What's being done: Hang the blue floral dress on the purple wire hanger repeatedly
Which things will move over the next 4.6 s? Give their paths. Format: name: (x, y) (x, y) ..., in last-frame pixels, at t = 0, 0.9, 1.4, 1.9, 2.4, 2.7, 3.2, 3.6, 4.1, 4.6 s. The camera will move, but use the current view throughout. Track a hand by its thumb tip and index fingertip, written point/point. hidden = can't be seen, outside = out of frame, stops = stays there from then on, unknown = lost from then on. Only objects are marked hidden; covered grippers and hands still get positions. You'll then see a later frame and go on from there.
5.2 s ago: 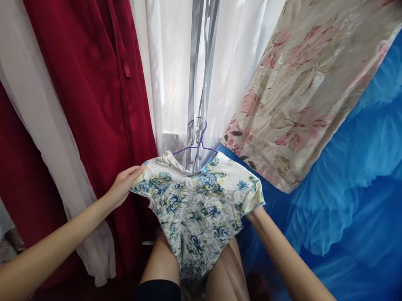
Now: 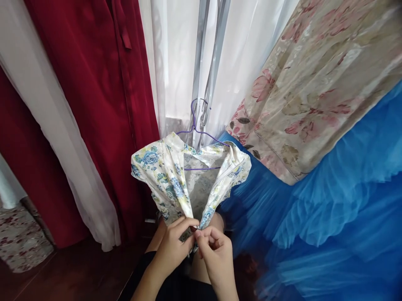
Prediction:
blue floral dress: (188, 191) (189, 196) (185, 196) (182, 198) (180, 176) (184, 197) (189, 238) (230, 254) (210, 246) (195, 203)
left hand: (195, 230)/(199, 227) (194, 139)/(193, 144) (196, 155)/(201, 149) (187, 148)/(195, 134) (130, 129)/(118, 123) (153, 169)/(150, 166) (211, 192)/(217, 192) (217, 255)/(225, 234) (204, 246)/(209, 225) (161, 190)/(159, 200)
right hand: (197, 229)/(199, 245) (198, 239)/(199, 246) (202, 184)/(195, 190) (192, 158)/(192, 171) (187, 191)/(193, 199) (198, 210)/(202, 219) (203, 212)/(201, 219) (231, 209)/(229, 214) (231, 222)/(233, 219) (219, 146)/(219, 145)

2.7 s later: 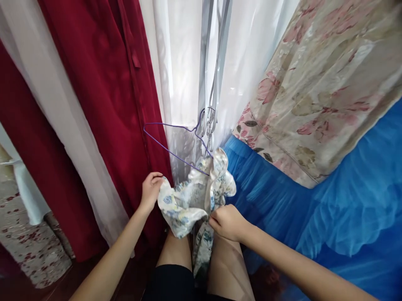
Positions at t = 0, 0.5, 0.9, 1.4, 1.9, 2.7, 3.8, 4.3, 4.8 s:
blue floral dress: (198, 205) (209, 250) (254, 266) (231, 258) (210, 211) (198, 195) (150, 230) (196, 196) (196, 200)
purple wire hanger: (185, 144) (185, 144) (185, 144) (185, 144) (185, 144) (185, 144) (190, 178) (208, 136) (217, 148)
left hand: (165, 178)/(161, 175) (227, 201)/(233, 199) (240, 268)/(245, 244) (225, 258)/(227, 235) (176, 200)/(175, 210) (166, 140)/(163, 137) (224, 160)/(223, 159) (174, 186)/(172, 179) (179, 220)/(176, 212)
right hand: (212, 218)/(218, 228) (221, 221)/(219, 229) (250, 217)/(247, 222) (251, 231)/(252, 228) (230, 151)/(230, 151) (243, 157)/(239, 159) (229, 202)/(228, 178) (242, 172)/(246, 143) unknown

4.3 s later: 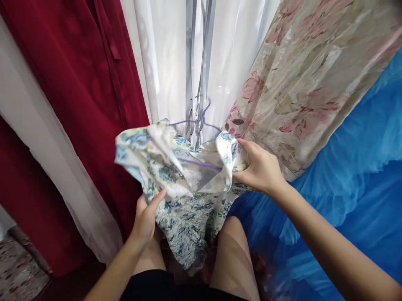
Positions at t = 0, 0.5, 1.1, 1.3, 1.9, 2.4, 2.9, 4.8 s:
blue floral dress: (185, 196) (186, 200) (201, 200) (200, 200) (197, 197) (197, 199) (197, 202) (195, 186)
purple wire hanger: (196, 135) (205, 148) stops
left hand: (163, 188)/(160, 181) (169, 223)/(165, 215) (199, 249)/(200, 239) (209, 249)/(206, 237) (207, 247)/(204, 255) (209, 253)/(206, 260) (209, 252)/(207, 259) unknown

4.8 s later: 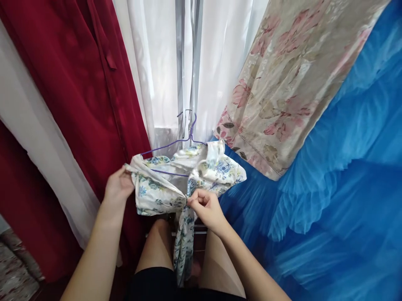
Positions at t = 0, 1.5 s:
blue floral dress: (185, 186) (198, 237)
right hand: (190, 199)/(195, 206) (231, 220)/(229, 221)

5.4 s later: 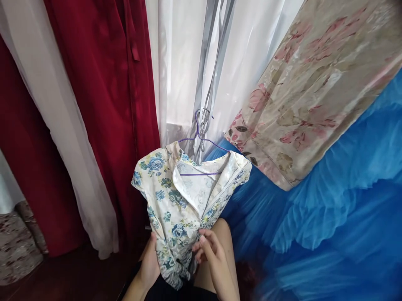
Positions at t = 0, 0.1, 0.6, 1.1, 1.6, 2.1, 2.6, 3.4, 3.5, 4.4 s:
blue floral dress: (182, 209) (182, 209) (192, 197) (189, 194) (187, 198) (184, 178) (204, 217) (238, 273) (234, 255) (190, 197)
left hand: (171, 228)/(175, 218) (175, 235)/(179, 224) (183, 234)/(179, 221) (195, 228)/(192, 236) (192, 162)/(197, 161) (130, 135)/(133, 138) (169, 201)/(170, 203) outside/(190, 296) (188, 268)/(182, 270) (147, 172)/(147, 176)
right hand: (203, 241)/(197, 242) (199, 227)/(197, 233) (200, 231)/(199, 244) (201, 151)/(199, 158) (198, 162)/(199, 170) (187, 178)/(190, 186) (222, 216)/(220, 215) (256, 256)/(246, 242) (270, 234)/(267, 228) (216, 155)/(217, 159)

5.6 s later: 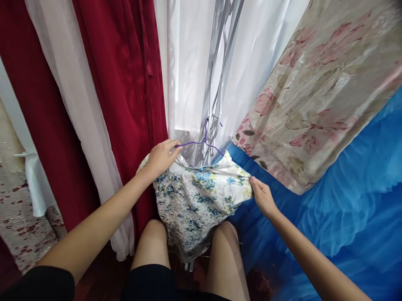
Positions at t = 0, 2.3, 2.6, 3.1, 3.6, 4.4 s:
blue floral dress: (195, 199) (194, 196) (201, 202) (202, 206) (209, 198) (212, 197)
purple wire hanger: (202, 147) (213, 154) (217, 152) stops
left hand: (181, 147)/(182, 146) (196, 218)/(189, 204) (211, 236)/(207, 221) (190, 226)/(180, 215) (218, 229)/(218, 235) (227, 221)/(223, 232)
right hand: (249, 179)/(248, 189) (246, 184)/(246, 158) (230, 218)/(229, 221) (214, 225)/(219, 239) (219, 233)/(224, 247) (223, 236)/(228, 250)

